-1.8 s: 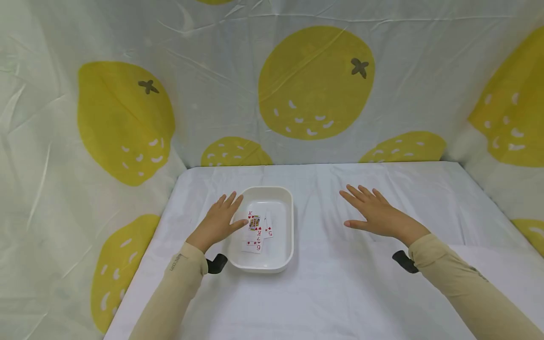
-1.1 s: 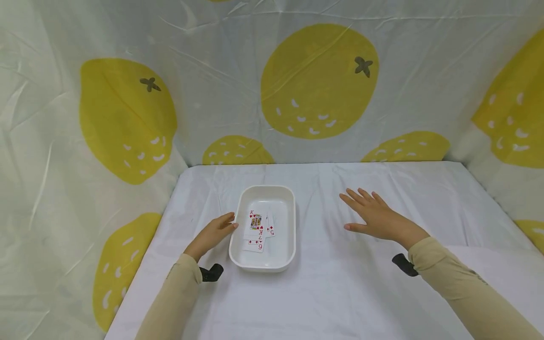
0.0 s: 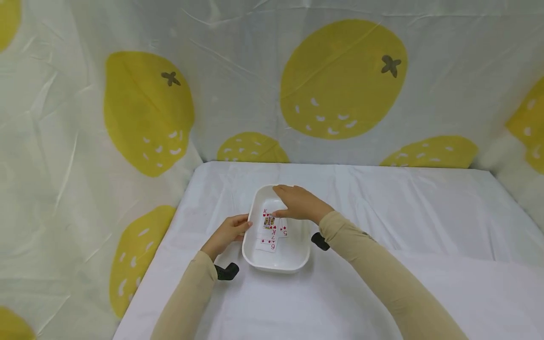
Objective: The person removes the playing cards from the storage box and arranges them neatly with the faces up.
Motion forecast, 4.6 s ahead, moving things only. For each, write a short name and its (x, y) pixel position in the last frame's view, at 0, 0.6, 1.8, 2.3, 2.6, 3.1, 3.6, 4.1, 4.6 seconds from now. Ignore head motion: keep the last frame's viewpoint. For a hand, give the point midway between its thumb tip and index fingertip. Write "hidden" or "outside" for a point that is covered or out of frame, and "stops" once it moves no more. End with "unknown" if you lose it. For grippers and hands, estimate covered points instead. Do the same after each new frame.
king of hearts card: (269, 221) (267, 221) (287, 200) (328, 217) (329, 232) (330, 238) stops
right hand: (278, 202) (272, 223) (293, 203) (334, 219) (336, 234) (336, 240) (325, 211) (284, 201) (267, 220)

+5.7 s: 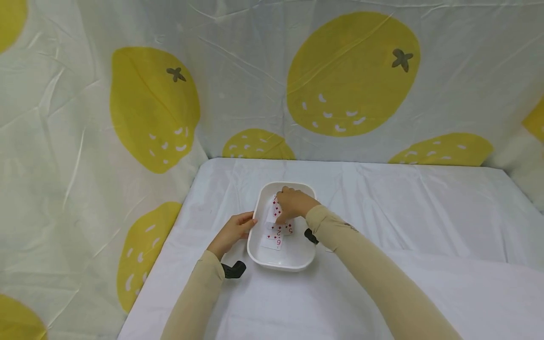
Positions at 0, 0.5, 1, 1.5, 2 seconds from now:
seven of diamonds card: (276, 209) (309, 203) (345, 222) (362, 239) (363, 240)
right hand: (283, 212) (315, 206) (353, 223) (367, 241) (362, 231)

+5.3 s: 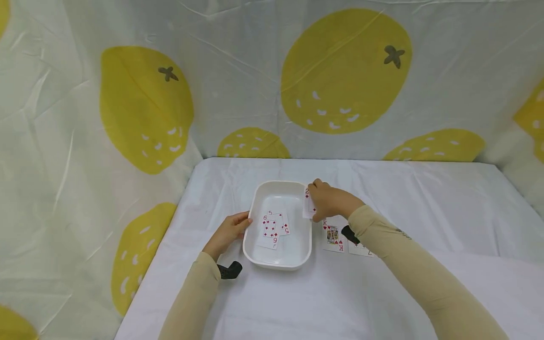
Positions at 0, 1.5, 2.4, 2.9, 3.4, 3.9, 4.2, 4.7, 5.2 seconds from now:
two of diamonds card: (310, 202) (387, 237) (393, 237) (399, 237) stops
six of diamonds card: (269, 230) (269, 230) (269, 230) (269, 230) (270, 230) (271, 230) (268, 222) (289, 208) (333, 210)
right hand: (318, 205) (390, 239) (309, 201) (274, 210) (276, 232) (278, 236) (276, 226) (295, 209) (340, 209)

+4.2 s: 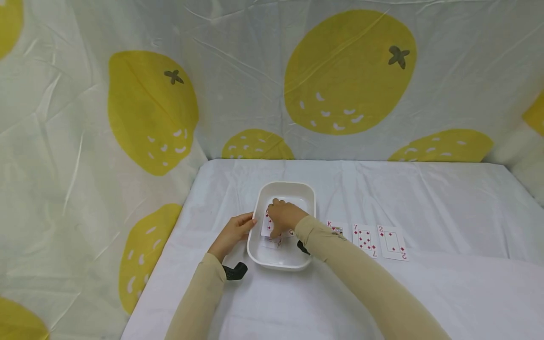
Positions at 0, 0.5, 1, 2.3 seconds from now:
six of diamonds card: (269, 224) (290, 210) (335, 212) (418, 245)
right hand: (277, 227) (297, 211) (342, 212) (425, 247)

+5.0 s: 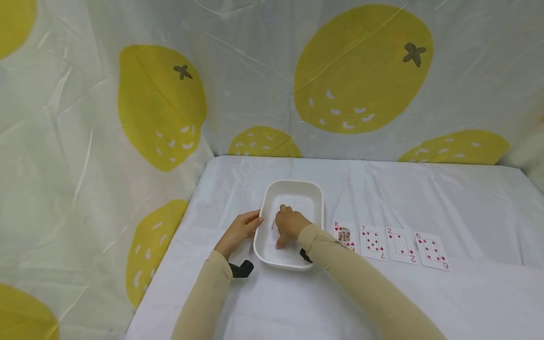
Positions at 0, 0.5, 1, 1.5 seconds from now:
joker card: (276, 232) (274, 230) (277, 213) (310, 207)
right hand: (285, 238) (284, 234) (287, 217) (319, 210)

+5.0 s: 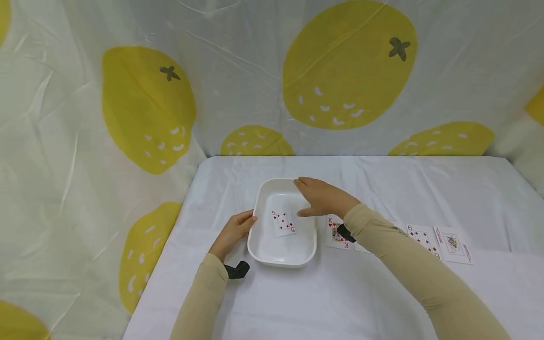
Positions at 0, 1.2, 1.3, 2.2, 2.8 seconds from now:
five of diamonds card: (283, 222) (278, 221) (277, 221) (275, 226) (275, 214)
right hand: (303, 198) (287, 229) (286, 229) (276, 234) (280, 221)

